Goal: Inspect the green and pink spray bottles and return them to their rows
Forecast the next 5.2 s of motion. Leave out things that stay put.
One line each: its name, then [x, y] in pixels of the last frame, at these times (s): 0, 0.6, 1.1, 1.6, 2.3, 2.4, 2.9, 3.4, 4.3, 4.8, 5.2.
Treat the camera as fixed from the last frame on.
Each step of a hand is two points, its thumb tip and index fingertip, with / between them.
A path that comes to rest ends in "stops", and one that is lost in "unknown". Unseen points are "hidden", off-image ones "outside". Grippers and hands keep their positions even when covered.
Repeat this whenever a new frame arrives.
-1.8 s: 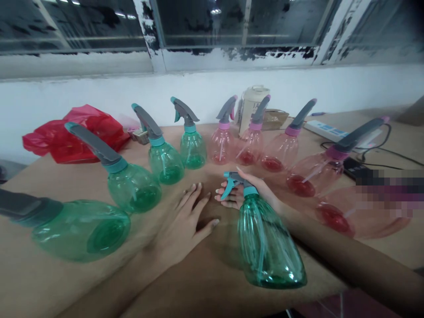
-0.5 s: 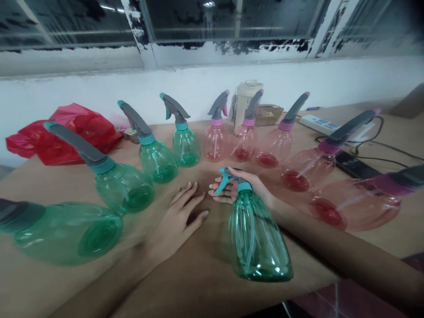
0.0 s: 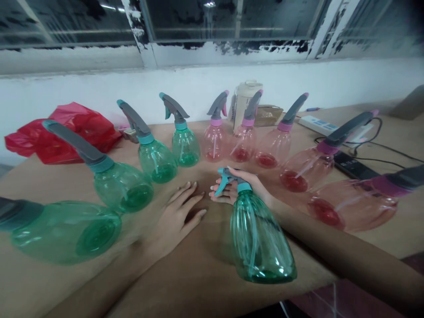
green spray bottle: [258, 229] [254, 227] [258, 229] [257, 237] [254, 239] [259, 247] [237, 272] outside outside [10, 309] outside
green spray bottle: [56, 229] [56, 229] [56, 229] [56, 229] [56, 229] [56, 229] [56, 229] [56, 229] [59, 243] [158, 258] [227, 237]
left hand: [204, 212]/[203, 196] [203, 212]/[203, 195] [207, 210]/[203, 194] [207, 210]/[204, 194] [208, 211]/[204, 193] [208, 211]/[203, 193] [192, 260]/[199, 221] outside/[61, 304] outside outside unknown
right hand: [228, 171]/[220, 179] [229, 168]/[219, 178] [230, 168]/[222, 177] [228, 168]/[217, 182] [229, 172]/[225, 184] [230, 177]/[229, 189] [217, 216]/[192, 215] unknown

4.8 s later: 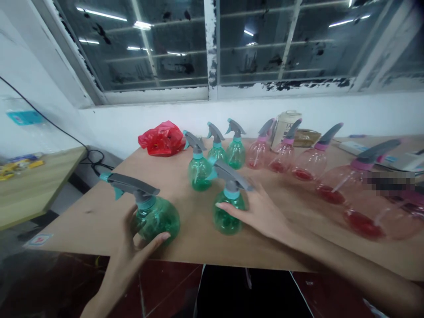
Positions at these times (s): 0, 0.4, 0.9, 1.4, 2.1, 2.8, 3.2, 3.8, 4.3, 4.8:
green spray bottle: [230, 206] [271, 209] [288, 200] [293, 208] [308, 232] [305, 228] [315, 234] [311, 231] [304, 223] [304, 224]
right hand: [222, 207]/[227, 194] [274, 189]/[268, 189] [300, 171]/[278, 177] [284, 166]/[277, 170] [276, 178]/[275, 190] [279, 172]/[272, 180] [278, 174]/[270, 185] [279, 174]/[272, 184] [281, 170]/[272, 179] [281, 174]/[279, 179]

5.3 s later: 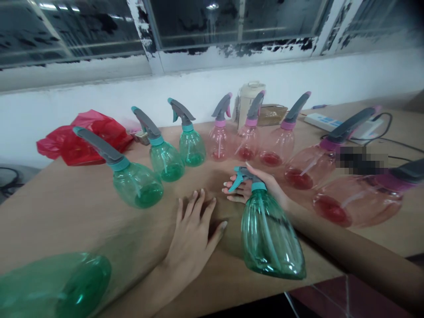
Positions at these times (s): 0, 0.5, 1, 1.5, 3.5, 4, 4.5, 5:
green spray bottle: [268, 227] [270, 230] [266, 228] [250, 229] [87, 222] stops
green spray bottle: [133, 180] [133, 180] [133, 180] [133, 180] [133, 180] [133, 182] [169, 215] [220, 233]
right hand: [245, 166]/[234, 177] [245, 170]/[246, 180] [267, 156]/[242, 167] [241, 256]/[228, 198] [74, 247]/[113, 197] [110, 188]/[132, 165] [148, 228]/[164, 193] [225, 273]/[216, 213]

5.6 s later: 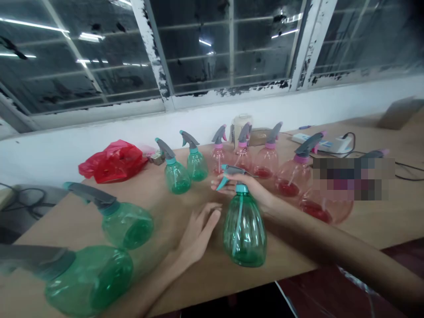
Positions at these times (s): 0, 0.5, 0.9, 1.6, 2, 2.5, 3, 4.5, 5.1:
green spray bottle: [244, 222] [251, 227] [255, 231] [254, 230] [252, 222] [254, 225] [252, 225] [253, 227] [253, 229]
left hand: [218, 212]/[222, 210] [221, 219]/[216, 206] stops
right hand: [226, 176]/[218, 179] [230, 179]/[223, 186] [228, 182]/[223, 193] [232, 180]/[229, 189] [234, 176]/[226, 185] [233, 179]/[228, 185] [234, 178]/[226, 187] [232, 179]/[227, 187] [232, 180]/[225, 190]

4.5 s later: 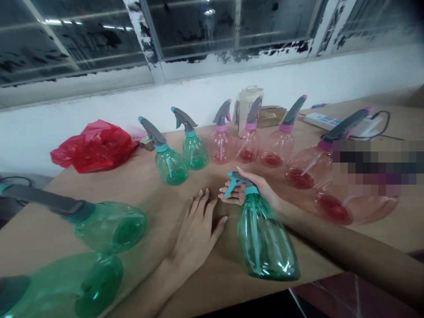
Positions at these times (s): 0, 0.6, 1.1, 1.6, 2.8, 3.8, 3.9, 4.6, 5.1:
green spray bottle: [263, 231] [263, 232] [262, 232] [263, 194] [263, 195] [165, 195] [161, 195] [142, 187] [141, 186]
left hand: [223, 218]/[218, 201] [224, 218]/[216, 201] [224, 219]/[218, 201] [228, 224]/[220, 206] [227, 225]/[220, 206] [248, 254]/[243, 240] [249, 255]/[243, 241] [256, 261]/[245, 235] [253, 258]/[245, 234]
right hand: [237, 170]/[230, 179] [236, 171]/[228, 183] [237, 169]/[227, 181] [250, 169]/[243, 150] [260, 194]/[259, 183] [151, 219]/[162, 179] [146, 219]/[156, 179] [125, 207]/[137, 169] [156, 165]/[172, 150]

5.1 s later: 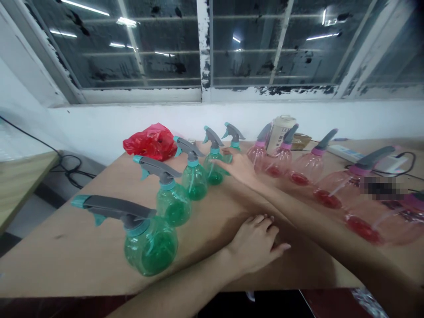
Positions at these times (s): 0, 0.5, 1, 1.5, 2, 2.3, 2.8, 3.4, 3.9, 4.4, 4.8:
green spray bottle: [215, 163] [225, 169] [252, 176] [288, 185] [290, 199] [289, 213] [296, 223] [314, 235] [308, 230] [301, 230] [302, 231]
left hand: [291, 249]/[279, 231] [284, 237]/[279, 226] [280, 231]/[278, 233] [272, 220]/[269, 229] [263, 208]/[262, 217] [256, 200]/[255, 208] [253, 197]/[252, 204] [256, 199]/[254, 207] stops
right hand: [213, 159]/[222, 151] [220, 171]/[230, 160] unknown

